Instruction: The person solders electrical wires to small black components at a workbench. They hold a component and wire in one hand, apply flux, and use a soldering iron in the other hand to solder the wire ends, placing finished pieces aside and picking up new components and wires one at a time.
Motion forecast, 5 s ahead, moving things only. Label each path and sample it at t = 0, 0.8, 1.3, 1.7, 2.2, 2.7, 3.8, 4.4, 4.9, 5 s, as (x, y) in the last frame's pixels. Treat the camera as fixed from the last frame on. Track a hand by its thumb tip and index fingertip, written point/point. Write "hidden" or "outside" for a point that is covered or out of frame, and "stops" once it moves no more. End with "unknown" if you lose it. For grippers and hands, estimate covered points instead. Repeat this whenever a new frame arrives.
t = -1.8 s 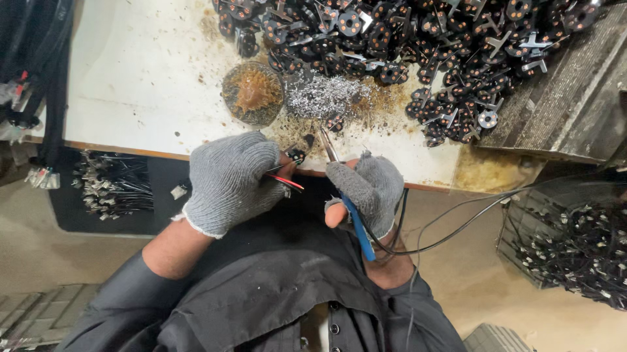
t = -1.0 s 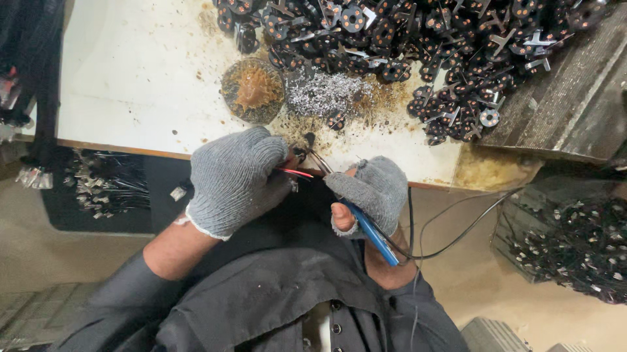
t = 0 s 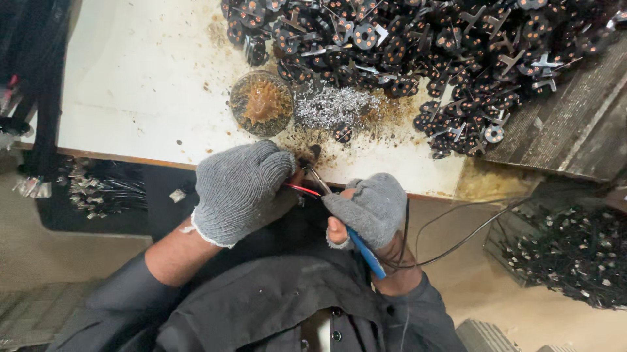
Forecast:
blue-handled soldering iron: (349, 227) (351, 225) (350, 228) (350, 227) (350, 228) (348, 225) (358, 221) (360, 221) (374, 205) (383, 204)
right hand: (327, 216)/(329, 203) (330, 215)/(333, 199) (331, 221)/(334, 205) (331, 219)/(331, 205) (325, 225)/(328, 207) (326, 218)/(328, 200) (339, 213)/(343, 199) (342, 212)/(343, 197) (340, 204)/(355, 184) (360, 220)/(364, 181)

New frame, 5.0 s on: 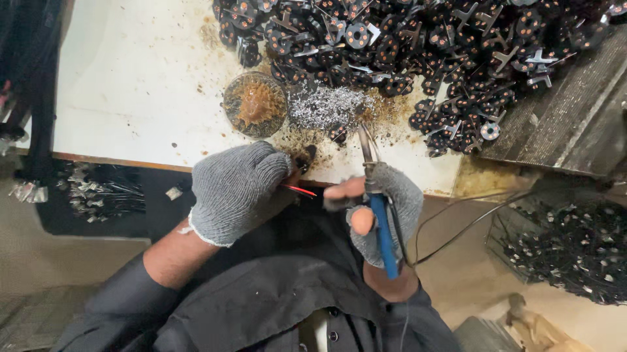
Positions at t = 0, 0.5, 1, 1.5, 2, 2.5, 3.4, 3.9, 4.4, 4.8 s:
blue-handled soldering iron: (378, 203) (348, 188) (354, 180) (358, 192) (371, 197) (359, 199) (365, 198) (370, 193) stops
black cable with red and green wires: (294, 189) (292, 188) (294, 187) (294, 186) (304, 199) (290, 198) (290, 194) (182, 112) (196, 89) (199, 90)
round black component with copper contacts: (301, 162) (299, 165) (303, 165) (302, 167) (313, 184) (300, 177) (302, 170) (197, 85) (211, 69) (210, 68)
left hand: (296, 180)/(282, 174) (293, 189)/(283, 176) (292, 182)/(279, 177) (295, 186)/(285, 177) (299, 205)/(299, 192) (288, 220)/(278, 205) (296, 215)/(283, 204) (211, 129)/(192, 140) (220, 94)/(204, 98) (223, 95)/(203, 105)
right hand: (356, 220)/(360, 180) (310, 173)/(315, 167) (310, 171)/(316, 161) (303, 192)/(330, 180) (316, 202)/(365, 181) (309, 202)/(317, 201) (316, 208)/(361, 178) (316, 203)/(364, 175) stops

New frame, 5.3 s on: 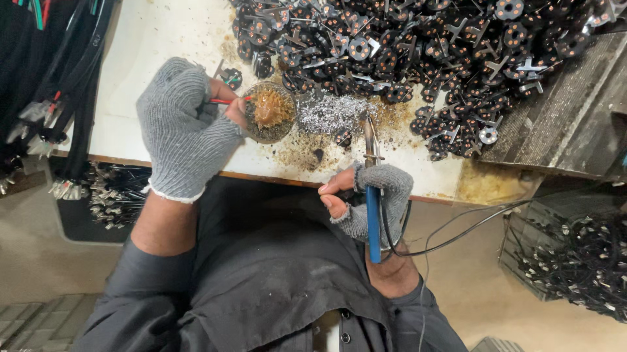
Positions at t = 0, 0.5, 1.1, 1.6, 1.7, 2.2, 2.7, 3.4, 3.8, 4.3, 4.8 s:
blue-handled soldering iron: (372, 192) (366, 210) (341, 192) (338, 186) (339, 185) (338, 186) (337, 191) (342, 217) (344, 225) (340, 225) (337, 226)
black cable with red and green wires: (218, 100) (293, 206) (290, 175) stops
round black component with copper contacts: (230, 78) (316, 197) (301, 166) stops
left hand: (240, 102)/(225, 107) (302, 217)/(291, 217) (289, 190)/(281, 180) (289, 184)/(282, 178) (290, 181)/(283, 176) (289, 175)/(284, 176) (290, 185)/(285, 185) (290, 183)/(282, 182) (290, 180)/(282, 174) stops
right hand: (324, 198)/(363, 171) (322, 213)/(324, 186) (304, 181)/(310, 165) (299, 184)/(307, 163) (301, 183)/(308, 163) (298, 184)/(309, 163) (301, 186)/(311, 167) (316, 227)/(326, 190) (325, 213)/(326, 200) (322, 212)/(320, 201) (317, 216)/(317, 206)

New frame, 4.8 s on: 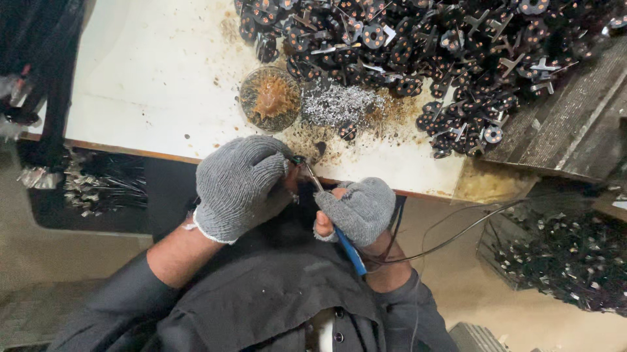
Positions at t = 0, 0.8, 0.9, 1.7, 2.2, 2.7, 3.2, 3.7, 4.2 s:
blue-handled soldering iron: (336, 223) (347, 223) (346, 222) (350, 222) (357, 222) (358, 221) (364, 201) (353, 184) (362, 180)
right hand: (316, 211)/(316, 201) (329, 210)/(329, 196) (331, 211)/(331, 196) (329, 210)/(330, 194) (338, 210)/(339, 193) (337, 207)/(338, 193) (347, 211)/(343, 180) (317, 178)/(321, 168) (326, 164)/(333, 154)

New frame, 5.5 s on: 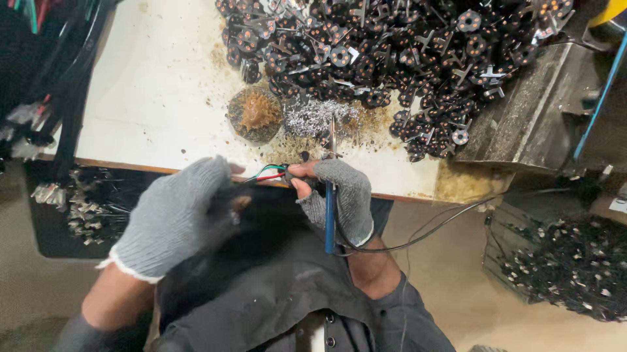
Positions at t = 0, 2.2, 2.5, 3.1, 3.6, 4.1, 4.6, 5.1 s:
blue-handled soldering iron: (330, 188) (349, 183) (347, 179) (342, 136) (345, 184) (376, 194) (369, 182) (353, 179)
red cloth: hidden hidden (426, 326) (272, 223) outside stops
round black component with copper contacts: (328, 141) (328, 141) (328, 141) (328, 141) (328, 141) (328, 141) (328, 141) (319, 166)
left hand: (242, 208)/(230, 181) outside outside (403, 147)/(412, 130) (462, 71)/(459, 10) (296, 262)/(299, 246) (381, 341)/(395, 322) (283, 232)/(288, 215)
right hand: (297, 182)/(299, 170) (310, 175)/(321, 165) (310, 176)/(328, 163) (307, 179)/(309, 162) (310, 180)/(318, 168) (333, 183)/(357, 164) (331, 172)/(335, 160) (323, 163)/(334, 154)

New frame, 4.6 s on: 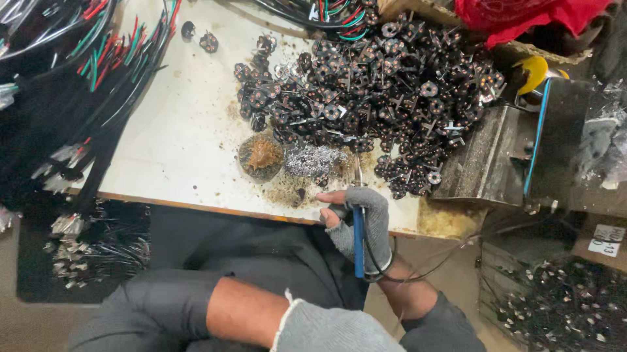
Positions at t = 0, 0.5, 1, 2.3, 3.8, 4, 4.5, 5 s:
blue-handled soldering iron: (358, 215) (344, 212) (322, 209) (318, 254) (314, 253) stops
round black component with copper contacts: (321, 180) (314, 201) (298, 195) (273, 206) (282, 210) (278, 209) (281, 214) (284, 212)
left hand: outside/(387, 351) (282, 260)/(286, 245) (275, 261)/(282, 242) (273, 212)/(279, 190) (273, 219)/(284, 198) (274, 217)/(283, 201) (283, 215)/(288, 203) (286, 206)/(285, 198)
right hand: (324, 207)/(328, 196) (318, 199)/(327, 190) (305, 198)/(307, 191) (295, 254)/(300, 250) (293, 245)/(320, 250) (294, 243)/(317, 247) (292, 244)/(303, 241) (292, 246)/(304, 241)

